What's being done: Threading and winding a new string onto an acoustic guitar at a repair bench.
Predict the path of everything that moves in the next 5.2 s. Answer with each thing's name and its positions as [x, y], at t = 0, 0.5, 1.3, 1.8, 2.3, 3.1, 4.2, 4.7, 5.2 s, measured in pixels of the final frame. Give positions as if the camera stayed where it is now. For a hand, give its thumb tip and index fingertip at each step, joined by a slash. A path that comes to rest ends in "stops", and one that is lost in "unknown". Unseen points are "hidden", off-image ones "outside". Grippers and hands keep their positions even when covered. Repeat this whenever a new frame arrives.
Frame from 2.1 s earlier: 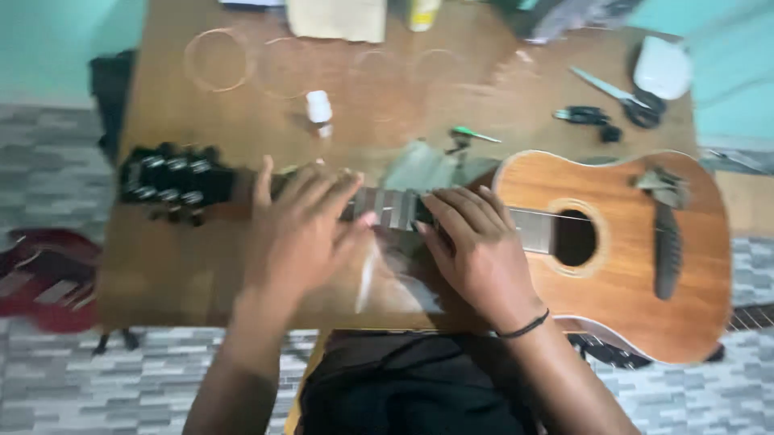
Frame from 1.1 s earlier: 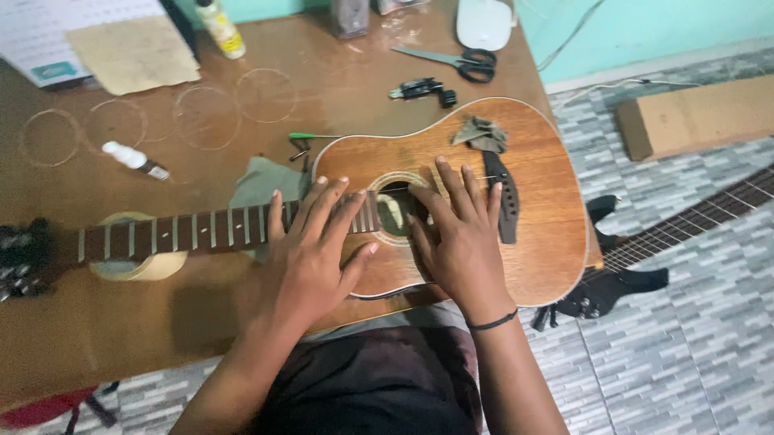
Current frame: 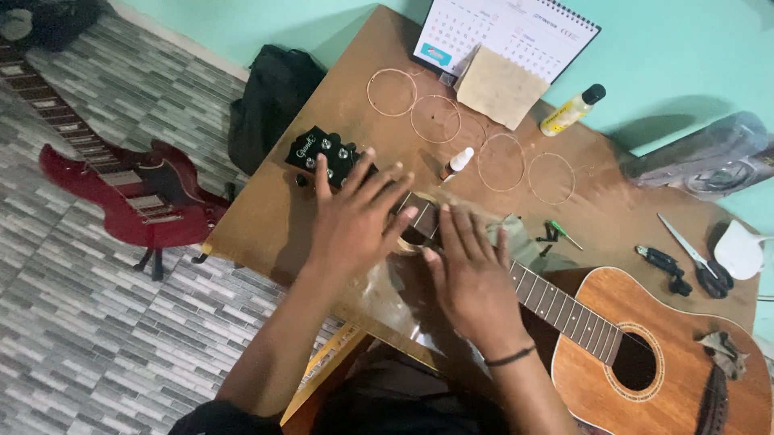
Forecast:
thin coiled guitar string: [551, 178] [551, 178] [592, 199] outside outside outside [663, 422] outside outside
left hand: [414, 208]/[410, 179] [467, 244]/[456, 216] [557, 323]/[564, 271] outside/[750, 390] outside outside [668, 382]/[644, 410] [710, 426]/[658, 433] outside/[693, 434]
right hand: [427, 253]/[442, 210] [543, 198]/[557, 189] [627, 219]/[637, 217] outside outside outside outside unknown

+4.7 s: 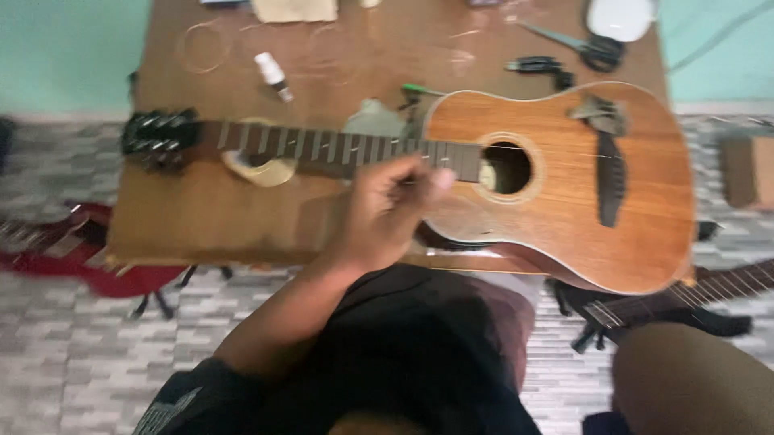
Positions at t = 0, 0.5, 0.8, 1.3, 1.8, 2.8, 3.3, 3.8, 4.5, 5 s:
thin coiled guitar string: [457, 208] [439, 213] [436, 214] [449, 208] [444, 211] [446, 199] [451, 211] [452, 208] [442, 210] [457, 211]
left hand: [441, 171]/[429, 205] [412, 179]/[438, 187] [415, 193]/[441, 187] [419, 198]/[410, 192] [445, 196]/[410, 208] [406, 166]/[390, 196] [458, 240]/[422, 231] [418, 182]/[446, 150] [420, 194]/[414, 205] [434, 212]/[460, 186]

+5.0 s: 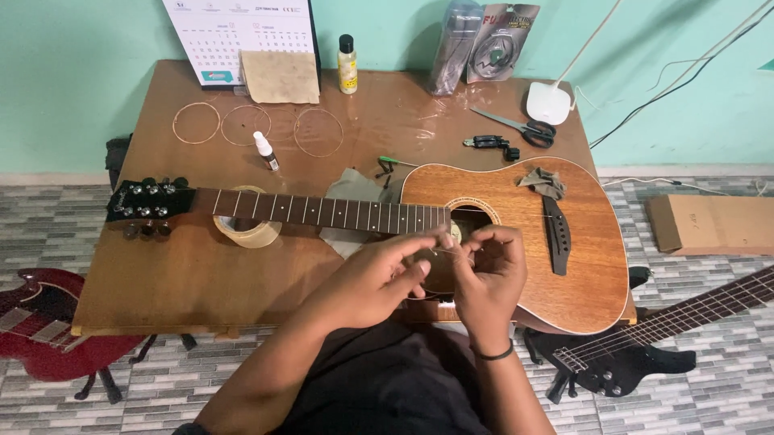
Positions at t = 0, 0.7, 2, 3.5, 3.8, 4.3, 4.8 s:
thin coiled guitar string: [438, 266] [441, 275] [431, 261] [434, 262] [426, 260] [423, 269] [418, 259]
left hand: [419, 268]/[439, 244] [393, 258]/[422, 237] [406, 249]/[400, 211] [394, 247]/[384, 229] [397, 246]/[379, 221] [423, 256]/[426, 259] [402, 229]/[404, 237]
right hand: [447, 238]/[473, 237] [476, 235]/[466, 240] [479, 235]/[469, 239] [487, 270]/[496, 281] [452, 248]/[475, 272] [442, 258]/[445, 231] [473, 238]/[458, 243]

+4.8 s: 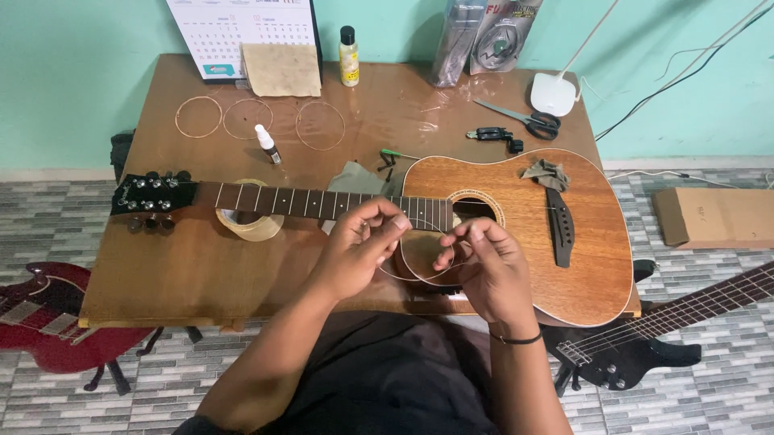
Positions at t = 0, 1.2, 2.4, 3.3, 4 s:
thin coiled guitar string: [420, 250] [438, 252] [449, 259] [425, 254] [428, 248]
left hand: [403, 220]/[405, 228] [396, 233]/[400, 214] [432, 267]/[401, 256] [405, 212]/[379, 231] [400, 245]/[393, 235]
right hand: [474, 229]/[459, 235] [507, 224]/[496, 241] [522, 226]/[509, 253] [429, 276]/[466, 291] [482, 248]/[496, 278]

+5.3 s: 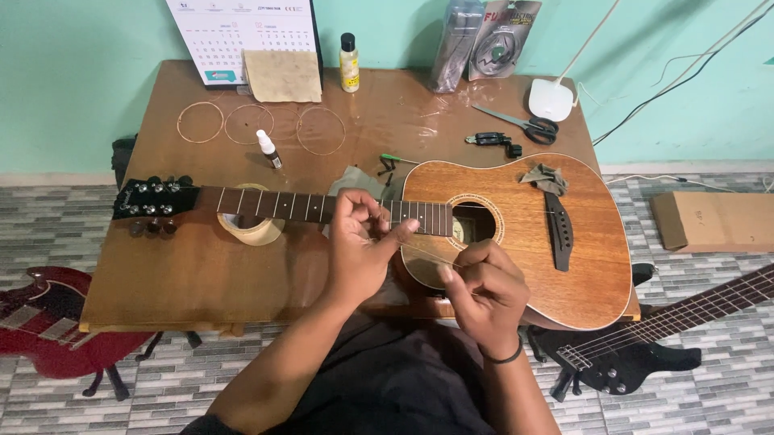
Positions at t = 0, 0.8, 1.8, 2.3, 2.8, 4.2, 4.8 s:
thin coiled guitar string: [423, 251] [390, 232] [414, 221] [424, 231] [426, 279] [456, 266] [457, 253]
left hand: [414, 221]/[375, 208] [367, 199]/[352, 213] [399, 191]/[389, 203] [404, 198]/[396, 206] [434, 229]/[420, 245] [454, 248]/[453, 275] [403, 214]/[429, 223]
right hand: [443, 267]/[467, 297] [441, 361]/[425, 341] [498, 305]/[494, 293] [508, 349]/[514, 332] [430, 294]/[447, 299] [493, 254]/[462, 256] [522, 244]/[512, 227]

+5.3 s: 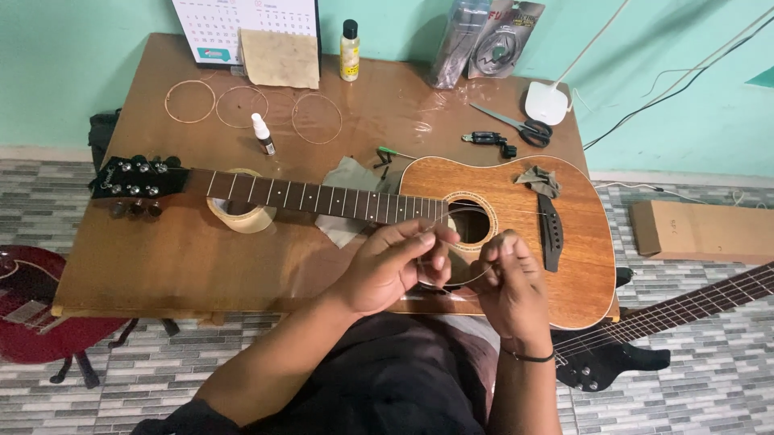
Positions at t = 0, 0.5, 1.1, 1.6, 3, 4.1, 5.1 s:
thin coiled guitar string: [460, 256] [469, 256] [459, 270] [469, 258] [438, 246] [373, 242] [226, 166]
left hand: [429, 241]/[456, 234] [434, 247]/[446, 248] [449, 292]/[452, 300] [434, 244]/[443, 242] [349, 198]/[355, 215] [405, 237]/[407, 236] [303, 166]/[297, 163]
right hand: [509, 243]/[494, 258] [522, 245]/[510, 258] [494, 252]/[487, 245] [514, 242]/[507, 233] [549, 252]/[540, 248] [410, 281]/[410, 270] [375, 141]/[372, 132]

